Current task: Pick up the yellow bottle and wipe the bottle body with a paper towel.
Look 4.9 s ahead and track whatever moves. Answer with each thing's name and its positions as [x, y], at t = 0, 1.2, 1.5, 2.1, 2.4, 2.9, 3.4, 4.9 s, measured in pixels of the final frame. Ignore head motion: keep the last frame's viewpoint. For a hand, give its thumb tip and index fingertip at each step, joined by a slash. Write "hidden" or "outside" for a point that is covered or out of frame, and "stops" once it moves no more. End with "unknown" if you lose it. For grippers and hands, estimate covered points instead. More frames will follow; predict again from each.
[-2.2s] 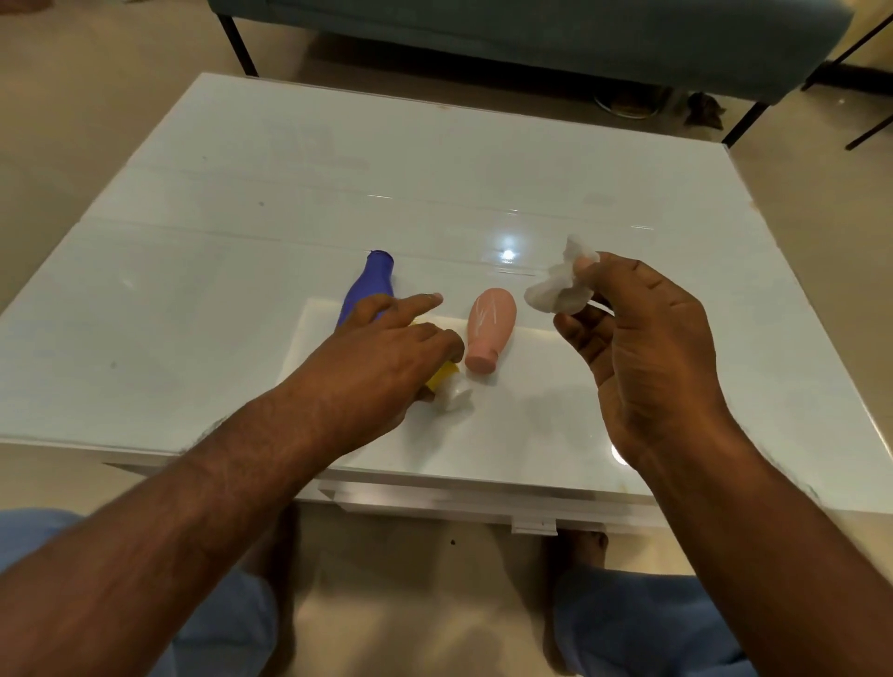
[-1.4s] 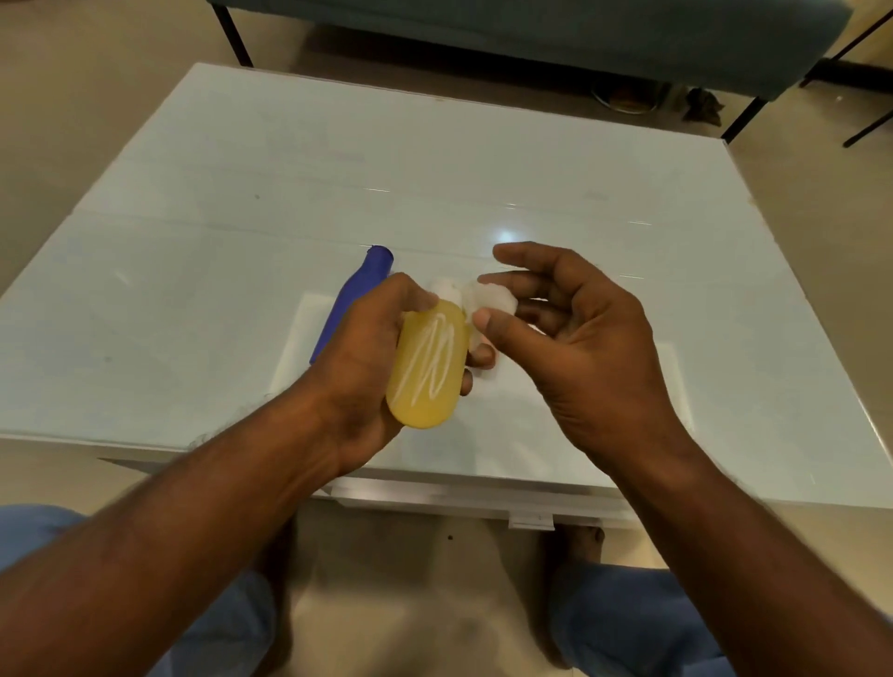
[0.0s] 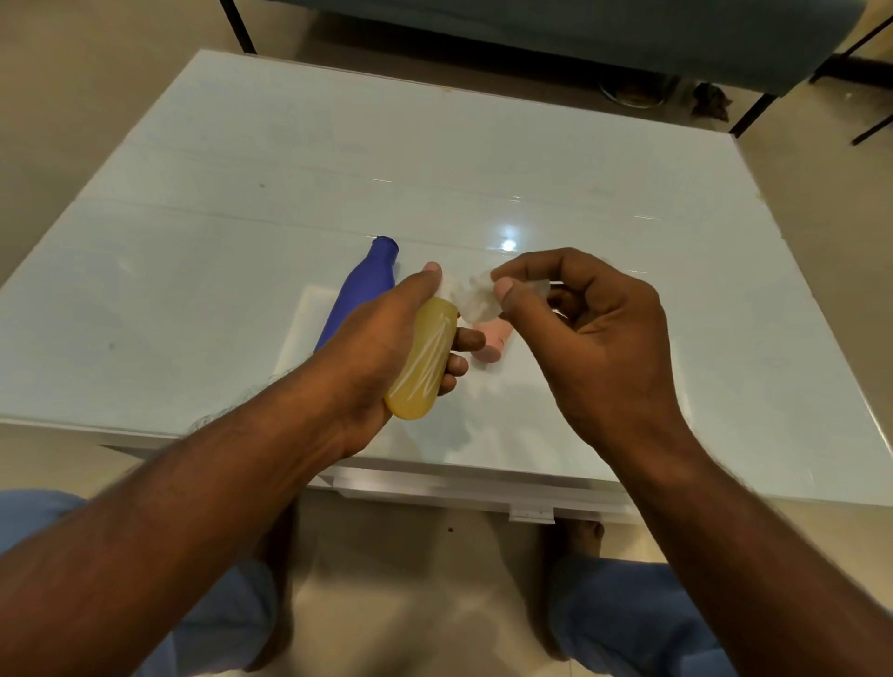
crumpled white paper towel: [484, 297] [517, 283] [501, 296] [502, 295] [499, 297] [498, 297] [497, 298] [478, 317]
left hand: [434, 266]/[473, 310] [435, 267]/[469, 312] [435, 267]/[473, 312] [435, 266]/[470, 310] [434, 267]/[469, 313] [437, 268]/[468, 312] [436, 265]/[468, 313] [424, 260]/[461, 290]
right hand: [514, 284]/[504, 278] [527, 297]/[523, 258] [515, 303]/[499, 270] [520, 304]/[506, 266] [517, 305]/[503, 269] [514, 303]/[503, 269] [515, 306]/[499, 271] [483, 317]/[490, 300]

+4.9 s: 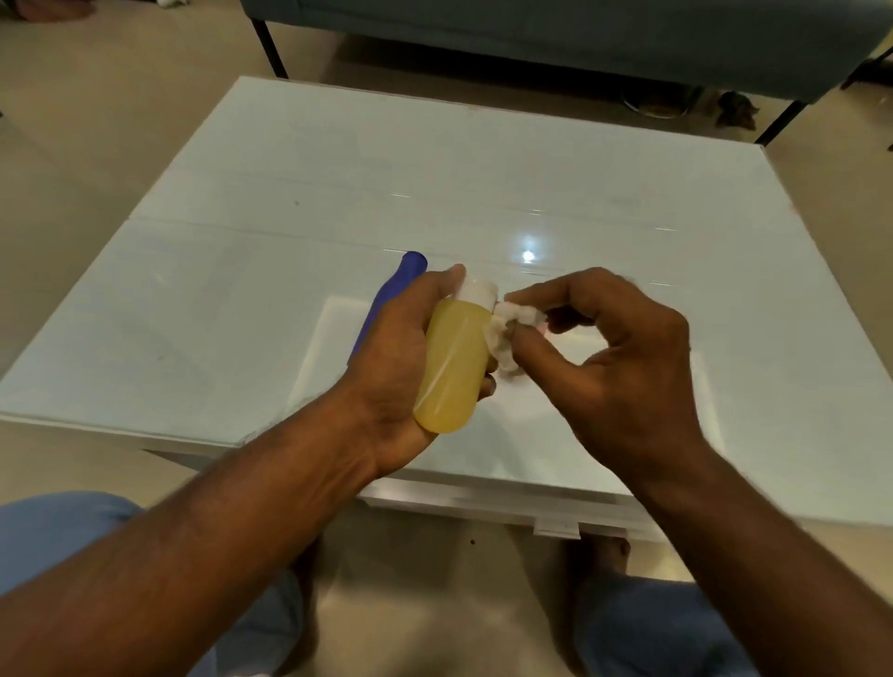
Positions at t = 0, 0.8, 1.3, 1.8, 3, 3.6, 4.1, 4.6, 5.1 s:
crumpled white paper towel: [509, 331] [517, 319] [492, 355] [445, 404] [428, 413] [513, 322] [501, 351] [476, 391] [508, 319]
left hand: [457, 275]/[491, 304] [472, 288]/[517, 319] [461, 286]/[506, 324] [448, 276]/[486, 312] [477, 290]/[509, 342] [478, 289]/[490, 308] [454, 281]/[474, 305] [449, 283]/[478, 319] [448, 270]/[477, 294]
right hand: [514, 331]/[522, 315] [515, 336]/[522, 317] [494, 364]/[486, 337] [452, 401]/[443, 376] [440, 424]/[452, 423] [505, 342]/[518, 338] [492, 356]/[507, 345] [464, 390]/[463, 382] [500, 332]/[498, 305]

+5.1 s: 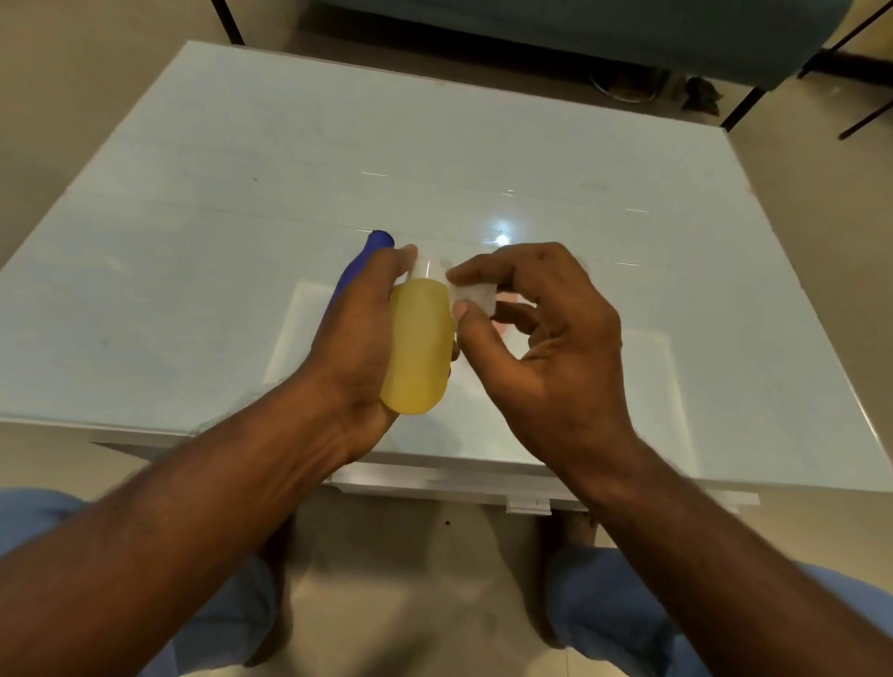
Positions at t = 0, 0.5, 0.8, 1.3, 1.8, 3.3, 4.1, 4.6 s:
yellow bottle with white cap: [419, 339] [409, 335] [423, 346] [418, 353] [411, 349] [409, 339] [417, 325] [396, 315]
crumpled white paper towel: [474, 297] [441, 368] [480, 304] [462, 325] [458, 325] [441, 326] [469, 336] [414, 364]
left hand: [412, 248]/[444, 274] [417, 254]/[452, 293] [427, 254]/[459, 290] [424, 259]/[459, 292] [419, 260]/[457, 286] [396, 251]/[464, 295] [428, 243]/[439, 259] [409, 224]/[446, 252]
right hand: [467, 311]/[464, 284] [434, 378]/[427, 365] [468, 320]/[473, 295] [449, 328]/[455, 310] [440, 330]/[447, 307] [450, 337]/[434, 306] [462, 343]/[458, 332] [423, 365]/[418, 349]

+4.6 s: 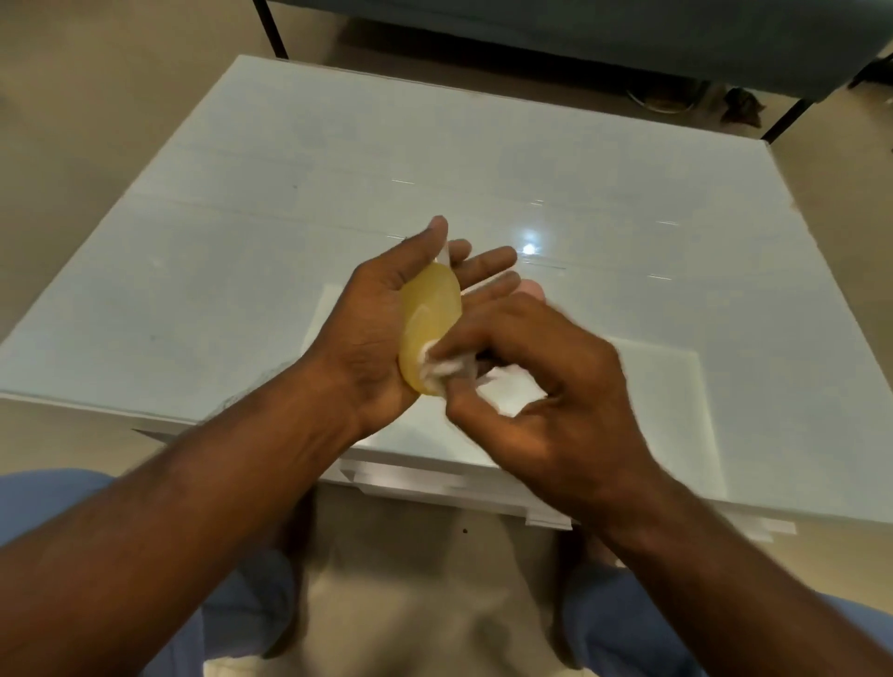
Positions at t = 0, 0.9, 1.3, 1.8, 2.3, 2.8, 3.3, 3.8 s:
yellow bottle with white cap: [428, 320] [451, 358] [457, 355] [440, 341] [430, 336] [464, 353] [444, 351] [437, 339]
crumpled white paper towel: [445, 368] [500, 331] [505, 319] [483, 347] [476, 366] [507, 308] [469, 361] [419, 423]
left hand: [446, 232]/[480, 260] [452, 257]/[506, 285] [451, 262]/[511, 287] [435, 251]/[495, 276] [426, 243]/[488, 271] [447, 256]/[501, 269] [459, 254]/[495, 286] [451, 253]/[484, 287]
right hand: [453, 370]/[450, 354] [497, 336]/[499, 331] [499, 323]/[504, 316] [486, 344]/[487, 338] [477, 356]/[481, 351] [507, 316]/[505, 299] [474, 373]/[473, 363] [442, 432]/[438, 427]

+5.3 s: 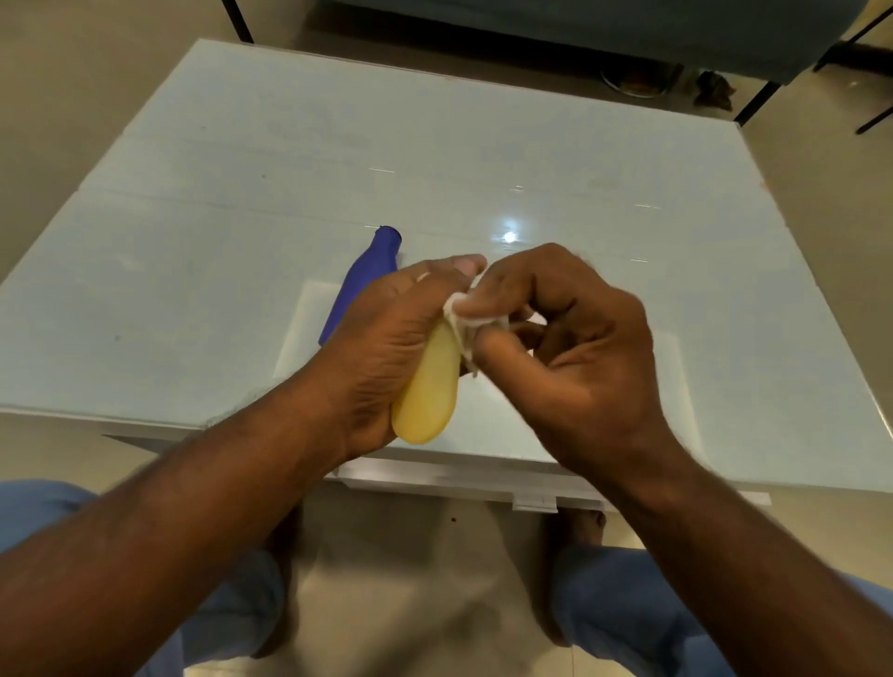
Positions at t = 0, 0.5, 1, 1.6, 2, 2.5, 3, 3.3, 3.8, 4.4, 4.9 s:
yellow bottle with white cap: [431, 374] [450, 379] [441, 349] [419, 339] [434, 364] [423, 345] [453, 336] [432, 333] [424, 349] [425, 345] [446, 357]
crumpled white paper towel: [472, 321] [477, 321] [474, 313] [439, 355] [453, 328] [420, 422] [500, 281] [460, 331] [447, 352] [453, 368] [471, 300]
left hand: [471, 272]/[499, 258] [475, 282]/[512, 280] [416, 244]/[470, 253] [408, 244]/[453, 249] [436, 272]/[476, 262] [411, 255]/[475, 270] [469, 252]/[451, 245] [449, 252]/[432, 243] [449, 273]/[445, 249] [437, 259]/[437, 249] [429, 261]/[489, 272]
right hand: [470, 325]/[473, 320] [479, 320]/[474, 316] [481, 311]/[474, 291] [445, 370]/[449, 355] [463, 354]/[467, 342] [432, 427]/[431, 414] [507, 280]/[511, 268] [457, 348]/[471, 335] [456, 367]/[461, 355] [448, 367]/[458, 363] [484, 320]/[479, 306]

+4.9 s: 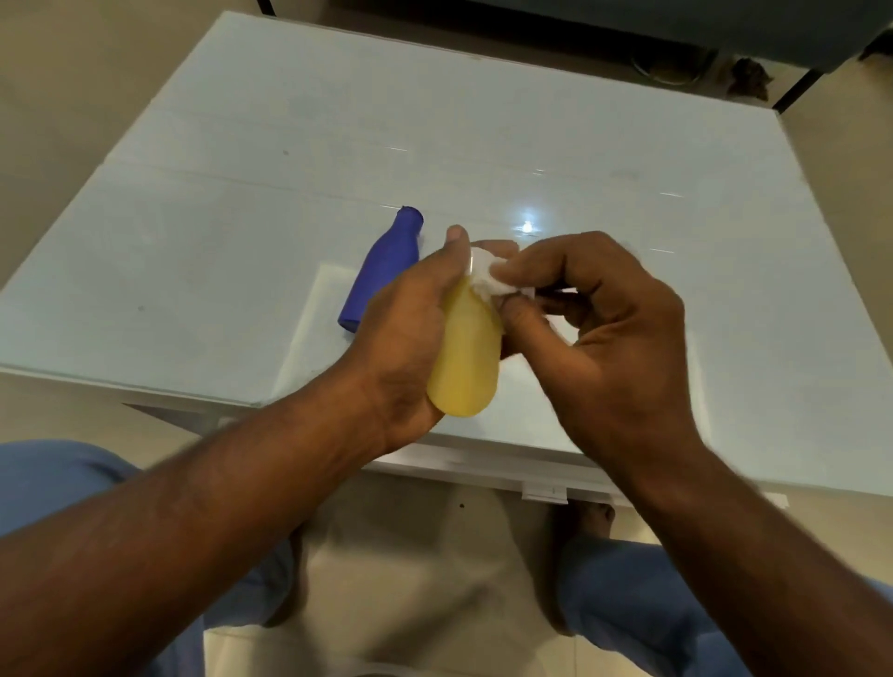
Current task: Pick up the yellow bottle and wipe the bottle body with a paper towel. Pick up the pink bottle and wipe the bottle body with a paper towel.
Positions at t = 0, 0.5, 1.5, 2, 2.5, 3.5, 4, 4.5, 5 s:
yellow bottle with white cap: [467, 338] [458, 337] [446, 316] [438, 303] [419, 265] [498, 253] [458, 222] [461, 303] [475, 285]
crumpled white paper towel: [497, 281] [480, 306] [467, 359] [461, 342] [476, 284] [501, 274] [554, 281] [597, 302] [584, 315]
left hand: [455, 240]/[516, 252] [468, 256]/[510, 241] [463, 234]/[466, 215] [446, 219]/[443, 210] [395, 204]/[407, 212] [491, 271]/[504, 282] [456, 225]/[444, 227] [458, 293]/[438, 245] [489, 325]/[488, 278]
right hand: [509, 302]/[505, 286] [487, 325]/[491, 314] [471, 368]/[473, 365] [468, 350]/[469, 343] [474, 317]/[475, 260] [520, 288]/[510, 266] [569, 274]/[558, 267] [607, 272]/[586, 261] [586, 286]/[567, 274]

